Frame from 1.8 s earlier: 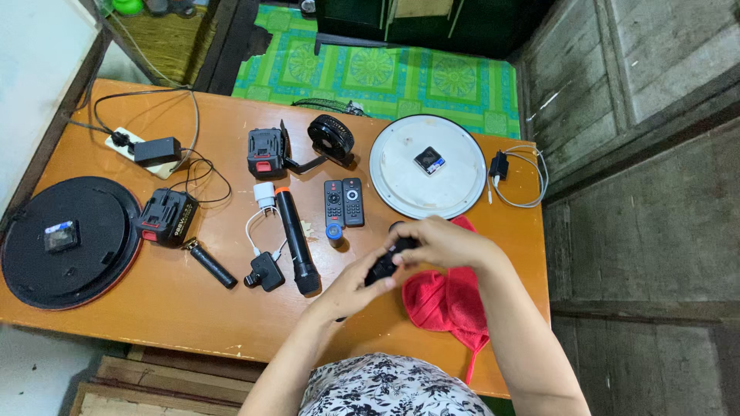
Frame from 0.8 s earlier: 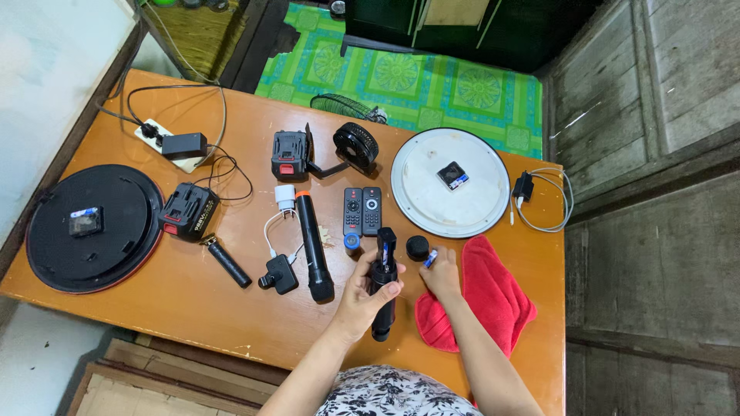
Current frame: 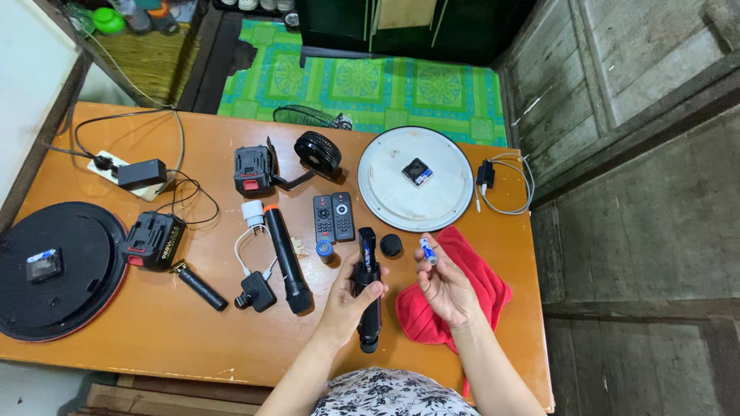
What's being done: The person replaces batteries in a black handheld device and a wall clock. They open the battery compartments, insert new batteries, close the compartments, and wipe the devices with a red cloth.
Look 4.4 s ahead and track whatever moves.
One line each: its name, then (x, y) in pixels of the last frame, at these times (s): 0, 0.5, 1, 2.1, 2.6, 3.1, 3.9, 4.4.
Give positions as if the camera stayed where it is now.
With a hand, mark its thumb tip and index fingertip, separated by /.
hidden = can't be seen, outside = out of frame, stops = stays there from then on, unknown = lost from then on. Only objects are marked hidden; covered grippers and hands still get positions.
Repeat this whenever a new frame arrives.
blue and white AA battery: (428, 252) (416, 250) (413, 257) (382, 257) (389, 255) (386, 261) stops
right hand: (441, 261)/(427, 237) (421, 262)/(415, 237) (413, 253)/(413, 238) (390, 253)/(387, 242) (396, 251)/(392, 228) (395, 257)/(394, 244) (396, 257)/(392, 237) (394, 258)/(397, 229)

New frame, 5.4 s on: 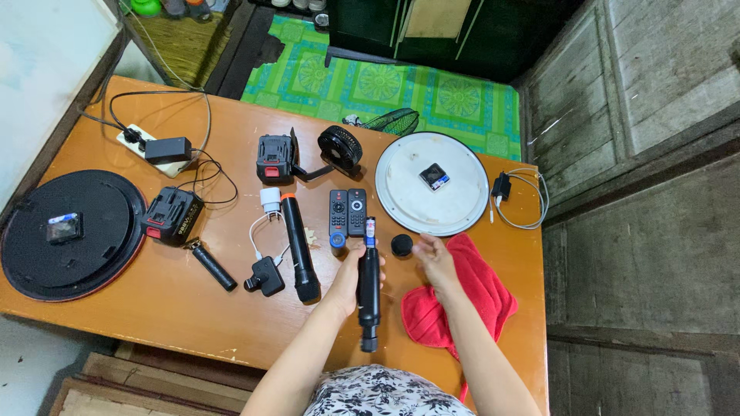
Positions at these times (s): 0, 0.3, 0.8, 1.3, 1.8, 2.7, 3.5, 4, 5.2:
black wireless microphone body: (369, 285) (376, 278) (398, 270) (404, 283) (412, 278) (447, 258) (455, 276) (445, 277) (408, 279)
blue and white AA battery: (370, 232) (359, 230) (364, 233) (369, 241) (389, 232) (404, 269) (449, 320) (442, 323) hidden
black mesh microphone head: (401, 245) (401, 245) (401, 245) (401, 245) (401, 245) (401, 245) (404, 244) (386, 239) (371, 237)
left hand: (362, 245)/(376, 243) (362, 247)/(364, 239) (355, 231)/(370, 228) (371, 240)/(381, 230) (375, 249)/(391, 239) (412, 274)/(410, 255) (408, 260)/(396, 226) (379, 239)/(387, 240) (372, 242)/(371, 227)
right hand: (416, 247)/(422, 235) (400, 251)/(406, 237) (414, 263)/(392, 276) (422, 276)/(387, 282) (429, 274)/(402, 277) (454, 258)/(438, 246) (459, 273)/(451, 271) (440, 285)/(440, 268) (397, 295)/(408, 262)

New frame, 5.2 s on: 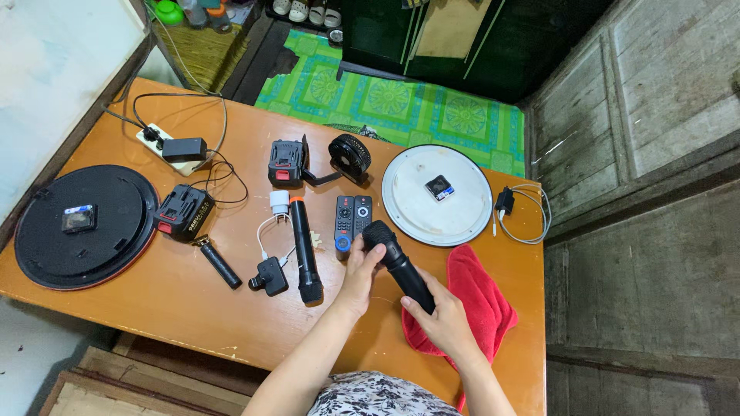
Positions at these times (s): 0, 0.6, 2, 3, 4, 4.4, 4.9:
left hand: (381, 247)/(380, 233) (383, 252)/(388, 239) (375, 241)/(364, 215) (370, 241)/(379, 227) (370, 226)/(364, 214) stops
right hand: (403, 300)/(415, 268) (402, 300)/(414, 267) (394, 293)/(407, 256) (400, 297)/(399, 268) (389, 295)/(400, 260) (390, 299)/(395, 266) (393, 301)/(406, 261)

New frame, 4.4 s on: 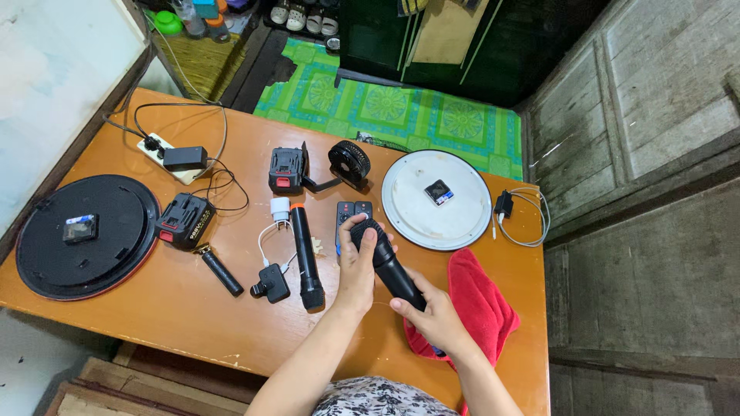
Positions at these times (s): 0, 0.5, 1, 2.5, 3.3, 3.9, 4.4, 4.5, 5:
black wireless microphone body: (407, 291) (408, 289) (411, 290) (414, 304) (418, 307) (429, 291) (425, 284) stops
black mesh microphone head: (370, 238) (370, 239) (374, 238) (376, 237) (377, 236) (364, 224) (378, 235) stops
left hand: (372, 231)/(365, 218) (371, 231)/(364, 217) (375, 234)/(369, 218) (375, 233)/(375, 216) (360, 227)/(371, 212) (341, 213)/(350, 202) (371, 226)/(369, 212) stops
right hand: (391, 303)/(395, 270) (394, 304)/(406, 265) (395, 303)/(407, 263) (409, 298)/(396, 274) (416, 302)/(398, 280) (419, 307)/(432, 266) (409, 298)/(423, 255) (407, 297)/(422, 255) (405, 300)/(416, 258)

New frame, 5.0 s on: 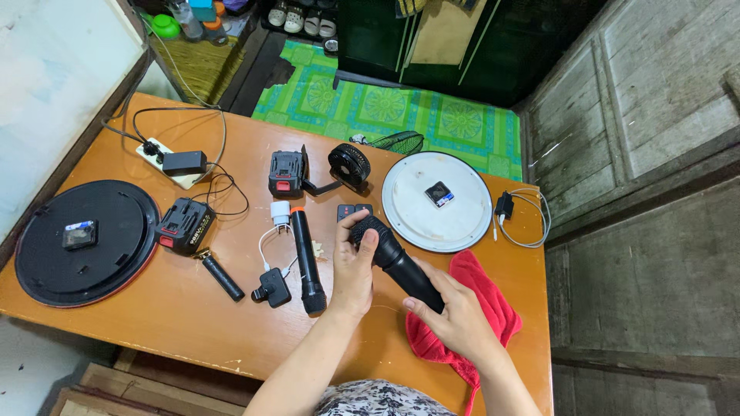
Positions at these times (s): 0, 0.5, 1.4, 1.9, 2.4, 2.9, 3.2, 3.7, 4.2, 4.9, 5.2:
black wireless microphone body: (422, 288) (423, 290) (424, 292) (392, 296) (394, 314) (408, 301) (406, 297) (403, 298) (405, 299) (405, 287) (404, 288)
blue and white AA battery: hidden hidden (443, 338) (388, 327) (383, 353) (387, 342) (383, 337) (379, 338) (380, 340) (377, 333) (377, 333)
black mesh microphone head: (375, 238) (364, 228) (393, 226) (400, 234) (427, 241) (450, 239) (458, 235) (452, 236) (455, 237) (472, 220) (466, 223)
left hand: (373, 232)/(366, 214) (335, 217)/(346, 205) (392, 258)/(379, 205) (414, 266)/(373, 212) (427, 285)/(389, 223) (426, 297)/(425, 276) (423, 297)/(422, 272) (422, 298)/(423, 271) (420, 293)/(426, 272) (418, 290)/(422, 266) (418, 289)/(422, 267)
right hand: (405, 302)/(415, 260) (413, 309)/(420, 267) (420, 295)/(408, 266) (421, 280)/(418, 243) (413, 248)/(436, 215) (453, 240)/(453, 225) (467, 236)/(466, 217) (471, 238)/(467, 208) (471, 243)/(468, 214) (485, 224)/(488, 197) (484, 224)/(483, 199)

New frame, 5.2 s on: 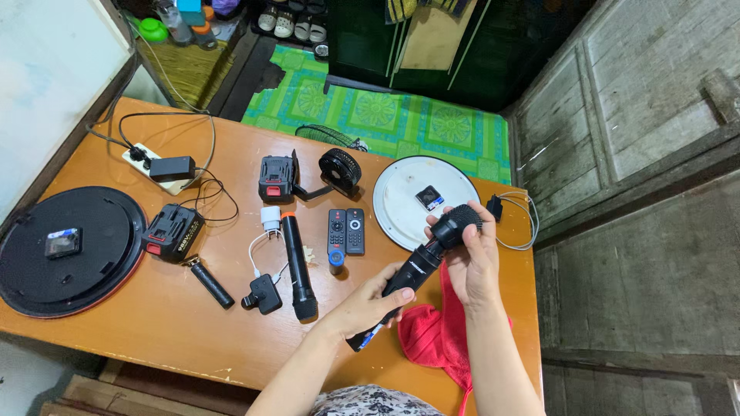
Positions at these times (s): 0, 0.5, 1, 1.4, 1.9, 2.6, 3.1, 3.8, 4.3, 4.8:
black mesh microphone head: (457, 225) (456, 228) (443, 231) (438, 230) (439, 232) (455, 226) (442, 236) (438, 233) (436, 231) (446, 247)
left hand: (411, 292)/(414, 270) (413, 294)/(412, 266) (410, 286)/(413, 263) (410, 287)/(411, 264) (410, 288)/(411, 266) (412, 294)/(410, 267) (406, 292)/(414, 272) (409, 289)/(414, 269) (403, 284)/(415, 270) (410, 313)/(418, 272)
right hand: (474, 226)/(473, 202) (456, 224)/(467, 205) (451, 233)/(455, 208) (447, 237)/(453, 208) (446, 241)/(451, 208) (469, 220)/(463, 200) (454, 238)/(447, 208) (443, 231)/(443, 207) (455, 232)/(446, 205) (467, 261)/(460, 221)

